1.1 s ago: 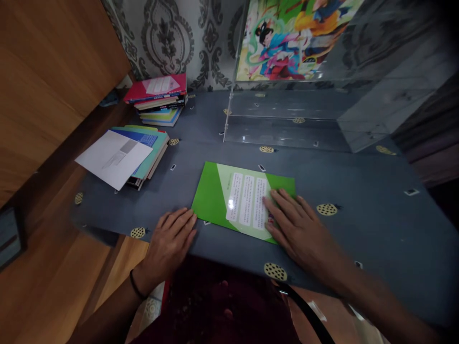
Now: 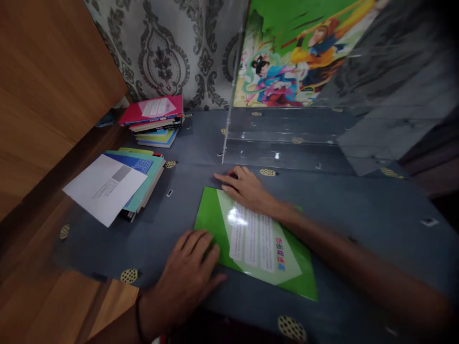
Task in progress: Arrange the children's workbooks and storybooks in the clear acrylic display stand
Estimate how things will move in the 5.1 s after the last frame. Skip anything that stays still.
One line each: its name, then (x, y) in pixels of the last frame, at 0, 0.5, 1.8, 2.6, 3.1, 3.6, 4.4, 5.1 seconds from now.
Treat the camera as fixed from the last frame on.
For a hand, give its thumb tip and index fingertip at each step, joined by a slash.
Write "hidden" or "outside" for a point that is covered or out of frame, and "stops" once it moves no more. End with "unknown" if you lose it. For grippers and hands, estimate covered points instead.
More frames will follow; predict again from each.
green picture puzzle workbook: (254, 239) (260, 234) (231, 172) (240, 164) (239, 166) (244, 167) hidden hidden
left hand: (224, 270)/(220, 251) (243, 266)/(248, 255) (189, 158)/(193, 175) (199, 150)/(212, 156) (198, 153)/(212, 156) (205, 144)/(211, 147) unknown
right hand: (223, 185)/(214, 175) (264, 197)/(249, 194) (256, 165)/(243, 166) (268, 162)/(257, 162) (266, 164)/(255, 164) (277, 157)/(264, 153) unknown

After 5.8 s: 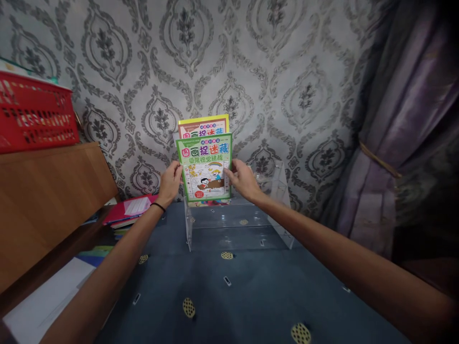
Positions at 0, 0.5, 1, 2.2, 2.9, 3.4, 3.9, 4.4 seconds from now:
white booklet with grey lines: (47, 300) (47, 300) (47, 300) (47, 300) (53, 302) outside (165, 325) (173, 320)
left hand: (183, 166)/(182, 171) (183, 174)/(184, 180) (183, 177)/(184, 179) unknown
right hand: (224, 170)/(226, 169) (226, 176)/(230, 175) (228, 179)/(232, 172) (230, 179)/(234, 175) (207, 313)/(196, 314) (186, 338)/(178, 306) (208, 309)/(212, 314) outside/(196, 331)

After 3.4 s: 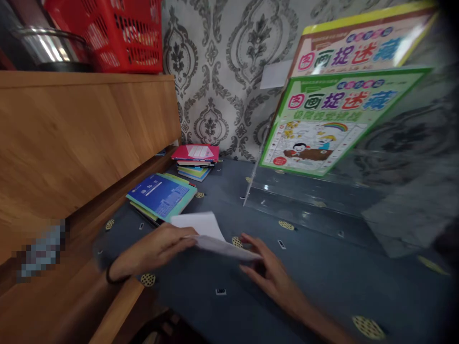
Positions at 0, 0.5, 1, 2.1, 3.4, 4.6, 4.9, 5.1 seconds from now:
white booklet with grey lines: (212, 241) (261, 252) (256, 252) (246, 243) (254, 251) (258, 250) (254, 254) (250, 252)
left hand: (191, 236)/(196, 247) (216, 212)/(214, 204) (251, 250)/(256, 245) (206, 234)/(212, 226) (241, 231)/(243, 222) (267, 300)/(281, 298) (228, 305)/(245, 306) (224, 304)/(239, 306)
right hand: (243, 264)/(237, 240) (270, 257)/(267, 261) (248, 278)/(247, 263) (242, 265)/(236, 257) (260, 220)/(244, 211) (276, 275)/(261, 259) (275, 274)/(261, 257) (274, 280)/(256, 266)

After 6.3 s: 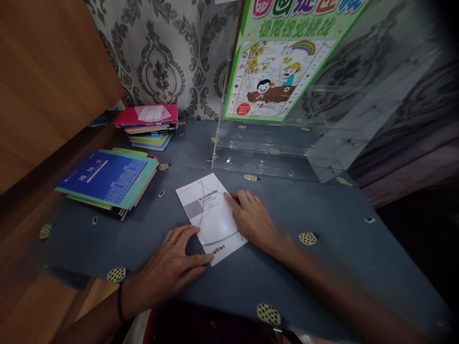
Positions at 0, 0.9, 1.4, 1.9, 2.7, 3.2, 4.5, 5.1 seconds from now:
white booklet with grey lines: (213, 216) (210, 217) (211, 218) (222, 217) (233, 190) (234, 187) stops
left hand: (200, 264)/(213, 258) (195, 202)/(188, 188) (192, 195)/(186, 192) (207, 192)/(208, 193) (203, 197)/(207, 198) (200, 204)/(213, 199) (199, 206)/(217, 196) (200, 204)/(216, 195)
right hand: (234, 206)/(223, 196) (232, 226)/(225, 216) (235, 228)/(224, 218) (244, 206)/(238, 192) (247, 205)/(240, 202) (242, 207)/(237, 203) stops

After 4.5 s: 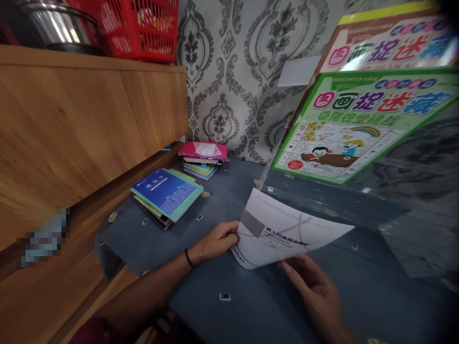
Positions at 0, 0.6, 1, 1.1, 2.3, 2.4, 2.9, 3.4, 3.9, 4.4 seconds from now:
white booklet with grey lines: (280, 235) (276, 235) (269, 231) (269, 229) (368, 102) (358, 107) (344, 132) (336, 136) (337, 136) (387, 101)
left hand: (238, 242)/(257, 239) (239, 240)/(257, 238) (247, 234)/(253, 230) (249, 231)/(253, 223) (302, 121)/(300, 122) (299, 125)/(296, 125) (292, 139)/(290, 142) (292, 139)/(290, 142) (294, 138)/(292, 140) (308, 112)/(302, 114)
right hand: (280, 261)/(280, 255) (282, 260)/(279, 256) (294, 256)/(283, 254) (296, 253)/(285, 251) (394, 140)/(385, 143) (389, 143)/(382, 147) (383, 146)/(384, 147) (375, 148)/(376, 154) (376, 148)/(383, 156) (427, 126)/(433, 145)

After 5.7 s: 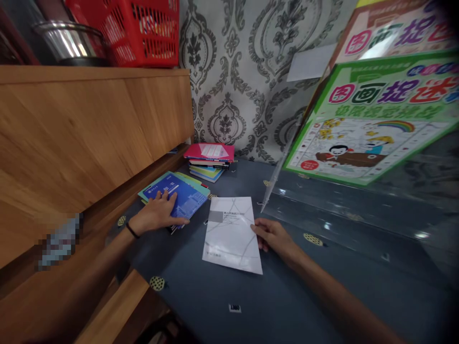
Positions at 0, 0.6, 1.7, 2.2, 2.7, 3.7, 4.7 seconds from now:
white booklet with grey lines: (232, 232) (247, 261) (212, 251) (213, 256) (219, 233) hidden hidden
blue notice booklet: (174, 196) (218, 224) (241, 240) (243, 240) (249, 223) (182, 202) (186, 206)
teal storybook: (200, 196) (200, 196) (170, 187) (167, 170) (155, 169) (144, 162) (270, 230)
left hand: (187, 222)/(176, 194) (204, 262)/(223, 243) (172, 203)/(173, 197) (160, 174)/(163, 174) (142, 157)/(141, 161) (123, 136)/(125, 141) (255, 243)/(252, 217)
right hand: (247, 225)/(253, 233) (248, 232)/(254, 238) (249, 233)/(248, 228) (250, 232)/(249, 227) (259, 214)/(254, 209) (183, 178)/(186, 182) (308, 228)/(296, 211)

